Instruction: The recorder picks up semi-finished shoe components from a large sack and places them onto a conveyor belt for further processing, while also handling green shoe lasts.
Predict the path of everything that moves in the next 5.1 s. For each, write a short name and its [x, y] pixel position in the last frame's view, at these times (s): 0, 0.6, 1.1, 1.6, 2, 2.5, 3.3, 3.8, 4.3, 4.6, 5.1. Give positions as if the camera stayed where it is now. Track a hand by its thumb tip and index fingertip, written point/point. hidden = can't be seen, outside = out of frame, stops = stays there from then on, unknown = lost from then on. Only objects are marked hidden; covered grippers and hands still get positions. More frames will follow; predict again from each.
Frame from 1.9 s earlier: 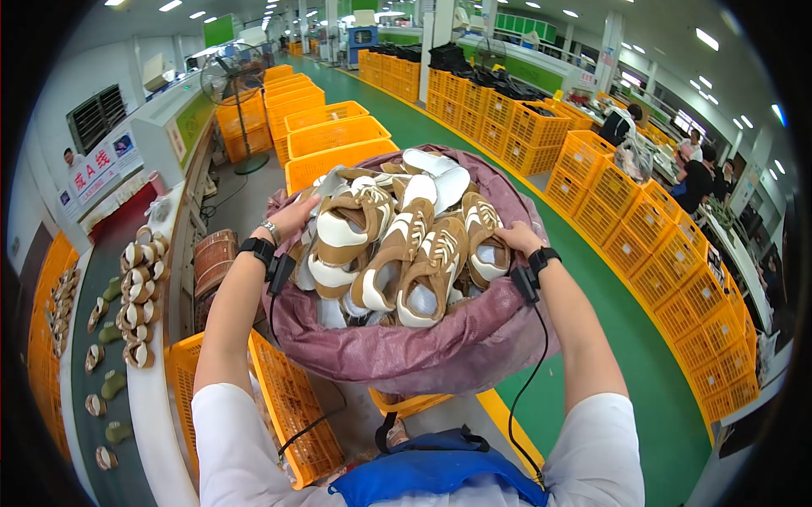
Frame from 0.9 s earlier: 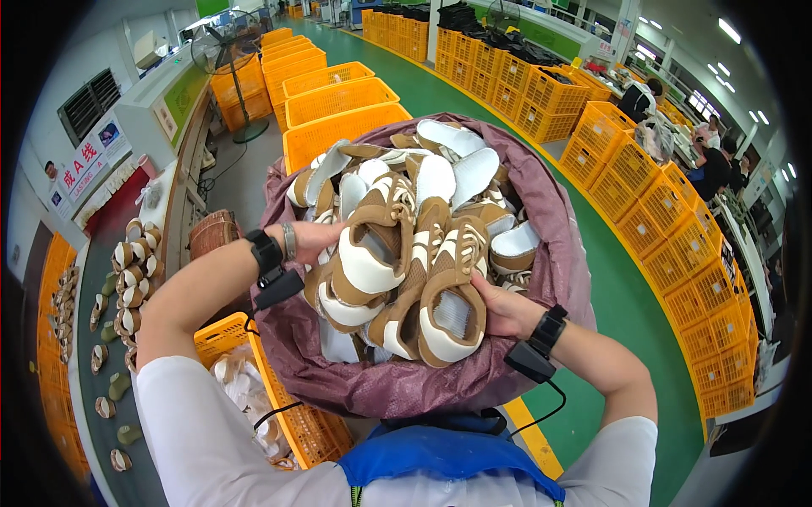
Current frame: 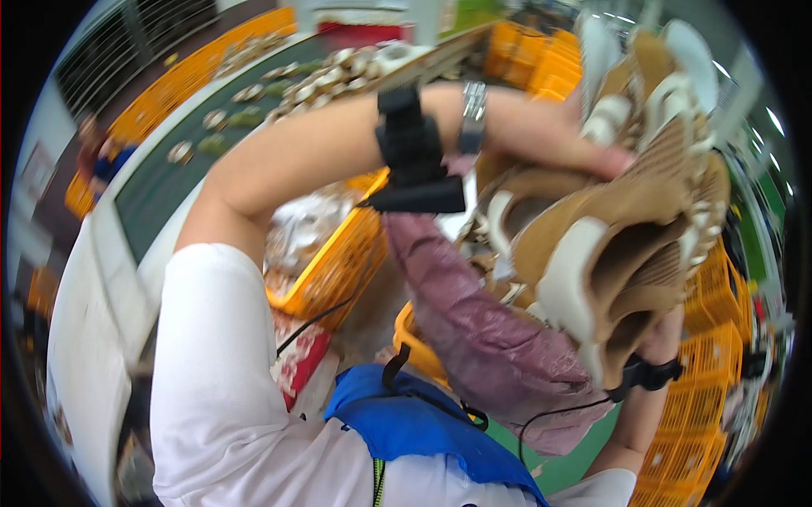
bunch of tan and white shoe uppers: [615, 215] [131, 449] [127, 462] [104, 436] [91, 321] [135, 301] hidden hidden hidden hidden hidden
tan shoe upper with white stripes: [404, 296] [233, 306] [137, 433] [100, 413] [100, 296] [137, 281] [142, 250] [163, 247] [128, 241] [128, 241] [134, 235]
tan shoe upper with white stripes: [378, 337] [134, 489] [126, 496] [95, 467] [75, 337] [119, 301] [93, 270] [95, 267] [95, 214] [154, 208] [145, 207]
tan shoe upper with white stripes: hidden hidden hidden hidden hidden hidden [115, 254] [119, 237] [119, 237] [119, 237] [134, 250]
left hand: [618, 176]/[615, 147] [145, 449]/[107, 378] [134, 482]/[122, 462] [105, 464]/[103, 451] [83, 334]/[91, 326] [124, 310]/[133, 312] [118, 302]/[105, 288] [118, 306]/[106, 291] [123, 255]/[110, 241] [146, 257]/[138, 242] [160, 271]/[150, 261]
right hand: [665, 270]/[644, 258] [202, 327]/[199, 285] [137, 441]/[128, 425] [97, 413]/[102, 415] [96, 293]/[103, 301] [133, 274]/[141, 280] [144, 237]/[145, 242] [166, 243]/[176, 235] [121, 240]/[126, 240] [184, 208]/[193, 207] [172, 267]/[177, 261]

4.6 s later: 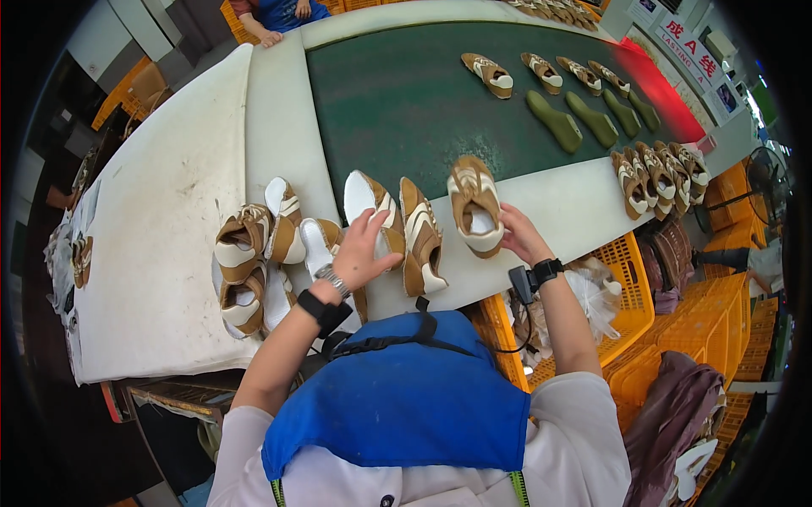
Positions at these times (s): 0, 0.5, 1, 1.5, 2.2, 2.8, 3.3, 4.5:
tan shoe upper with white stripes: [421, 237] [419, 238] [462, 220] stops
tan shoe upper with white stripes: [372, 209] [368, 219] [374, 242] [416, 249] [398, 245] stops
tan shoe upper with white stripes: [325, 253] [325, 253] [325, 253] [321, 272] [351, 252] [339, 254] [309, 229] [238, 93]
tan shoe upper with white stripes: [284, 219] [284, 219] [284, 219] [284, 219] [284, 219] [279, 218] [298, 230] [226, 128]
left hand: [395, 256]/[385, 214] [392, 269]/[378, 238] [385, 282]/[365, 262] [357, 298]/[310, 265] [351, 295]/[351, 269] [314, 252]/[291, 240] [304, 261]/[297, 254] [260, 271]/[237, 249]
right hand: [496, 216]/[493, 207] [431, 292]/[435, 278] [412, 274]/[409, 260] [435, 300]/[438, 286] [411, 182]/[395, 203] [384, 272]/[386, 263] [355, 264]/[332, 244] [265, 149]/[261, 136]

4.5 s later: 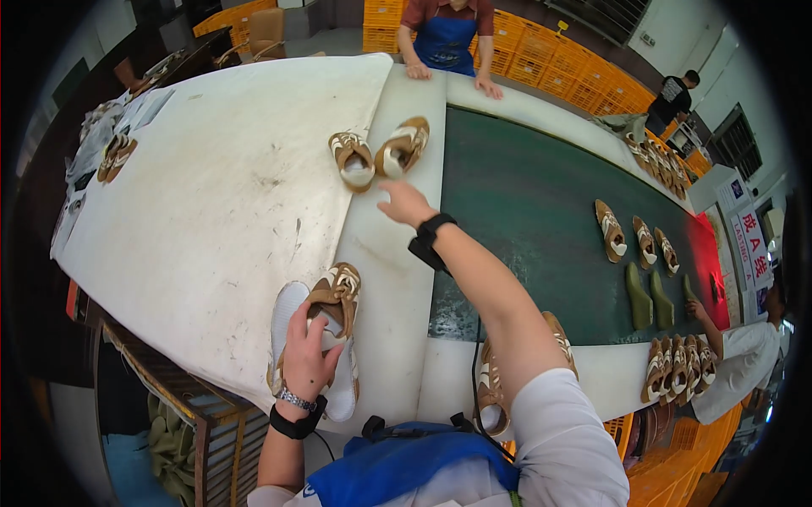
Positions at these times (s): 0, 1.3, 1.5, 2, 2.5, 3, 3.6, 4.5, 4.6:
tan shoe upper with white stripes: [402, 147] [424, 160] [424, 160] hidden hidden hidden hidden hidden hidden
tan shoe upper with white stripes: [351, 160] [341, 203] stops
tan shoe upper with white stripes: [332, 304] [423, 380] [419, 393] [419, 393] [419, 393] [419, 393] [419, 393] [459, 386] [461, 385]
tan shoe upper with white stripes: hidden [316, 313] [323, 307] [298, 302] [305, 184] [273, 179] stops
tan shoe upper with white stripes: [343, 384] [343, 384] [343, 384] [343, 384] [343, 384] [329, 340] [336, 227] [449, 253] [449, 253]
tan shoe upper with white stripes: [287, 330] [287, 330] [287, 330] [287, 330] [287, 330] [273, 339] [294, 337] [545, 398] [548, 398]
left hand: [335, 349]/[324, 321] [285, 340]/[283, 325] [308, 350]/[325, 337] [270, 367]/[267, 345] [271, 284]/[248, 250] [279, 356]/[263, 341] [282, 350]/[315, 330] [425, 379]/[428, 346] [431, 375]/[434, 343]
right hand: [380, 206]/[380, 187] [426, 371]/[422, 333] [369, 381]/[364, 330] [327, 360]/[327, 308] [361, 375]/[363, 371] [354, 344]/[358, 334] [331, 342]/[324, 318] [532, 433]/[538, 424] [539, 425]/[542, 415]

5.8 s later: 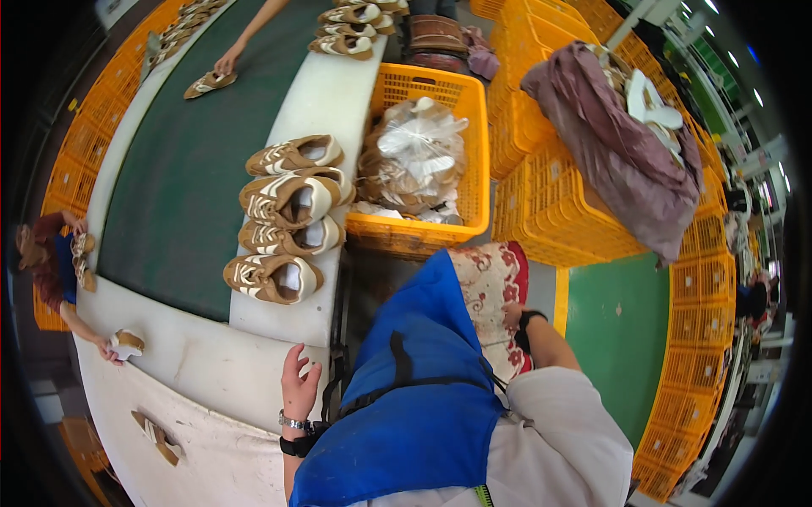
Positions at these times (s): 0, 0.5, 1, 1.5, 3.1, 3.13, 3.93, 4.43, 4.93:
stool with red floral cushion: [492, 304] [474, 314] [464, 312] stops
large bunch of tan and white shoe uppers: hidden [610, 101] [610, 101] [610, 101] [610, 101] [610, 101] [606, 114] stops
left hand: [314, 367]/[297, 345] [414, 372]/[414, 346] [489, 379]/[496, 358] [577, 337]/[586, 312] [610, 108]/[591, 74] [613, 107]/[596, 72] [588, 81]/[581, 62] [595, 76]/[573, 67] [587, 82]/[562, 71]
right hand: [492, 324]/[491, 315] [474, 365]/[472, 339] [466, 347]/[466, 337] [614, 325]/[613, 313] [636, 144]/[636, 137] [637, 144]/[637, 139] [622, 106]/[627, 101] [616, 104]/[621, 99] [622, 110]/[615, 115]

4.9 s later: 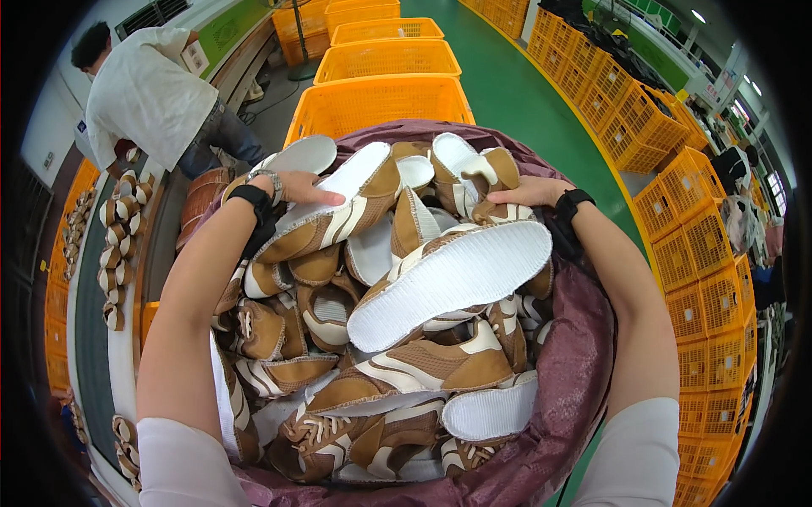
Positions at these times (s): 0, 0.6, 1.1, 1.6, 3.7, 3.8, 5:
large bunch of tan and white shoe uppers: [412, 266] [408, 353] [367, 448] [382, 452] outside hidden hidden
tan shoe upper with white stripes: hidden [560, 432] [491, 468] outside hidden hidden hidden
left hand: [341, 205]/[318, 187] [269, 338]/[277, 319] [203, 465]/[245, 463] outside/[321, 498] unknown
right hand: [489, 199]/[492, 202] [502, 303]/[485, 302] [483, 323]/[480, 336] [452, 388]/[451, 398] unknown

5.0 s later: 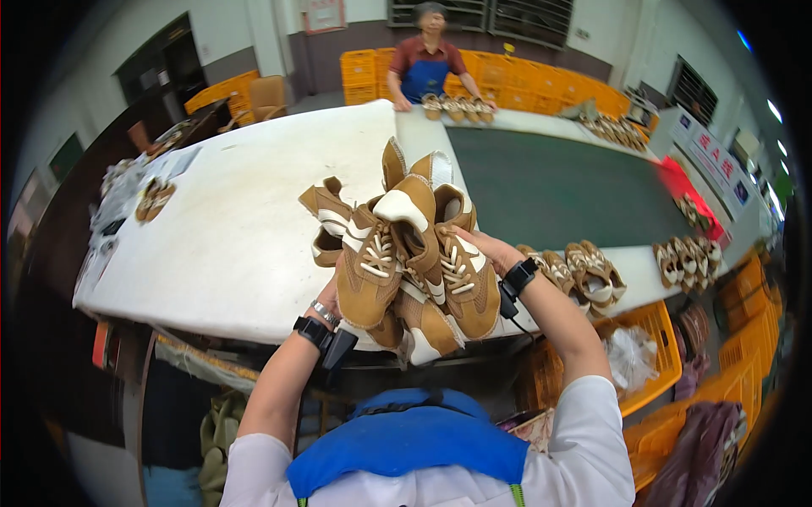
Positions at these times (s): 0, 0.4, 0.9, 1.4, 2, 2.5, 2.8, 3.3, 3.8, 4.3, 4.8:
tan shoe upper with white stripes: hidden [603, 209] [603, 209] [603, 209] [603, 209] [603, 209] [603, 209] [603, 209] [603, 209] [633, 240] [662, 253]
tan shoe upper with white stripes: [466, 269] [450, 259] [476, 263] [522, 212] [544, 186] [433, 136] [447, 121] [447, 121] [447, 121] hidden hidden
tan shoe upper with white stripes: hidden [445, 202] [474, 196] [474, 196] [474, 196] [474, 196] [466, 200] [557, 223] [565, 270] stops
left hand: [350, 255]/[371, 256] [399, 273]/[402, 261] [354, 281]/[335, 271] [462, 236]/[454, 238] [465, 218]/[466, 225] [467, 286]/[458, 281] [466, 284]/[456, 280] [482, 290]/[464, 256] [482, 308]/[472, 264] [456, 292]/[453, 263] [467, 284]/[462, 256]
right hand: [451, 229]/[437, 240] [449, 248]/[454, 242] [460, 242]/[451, 236] [540, 214]/[529, 221] [571, 213]/[565, 214] [440, 193]/[441, 179] [452, 196]/[448, 190] [570, 247]/[568, 224] [589, 290]/[576, 272] [605, 314]/[605, 294] [609, 303]/[620, 288]

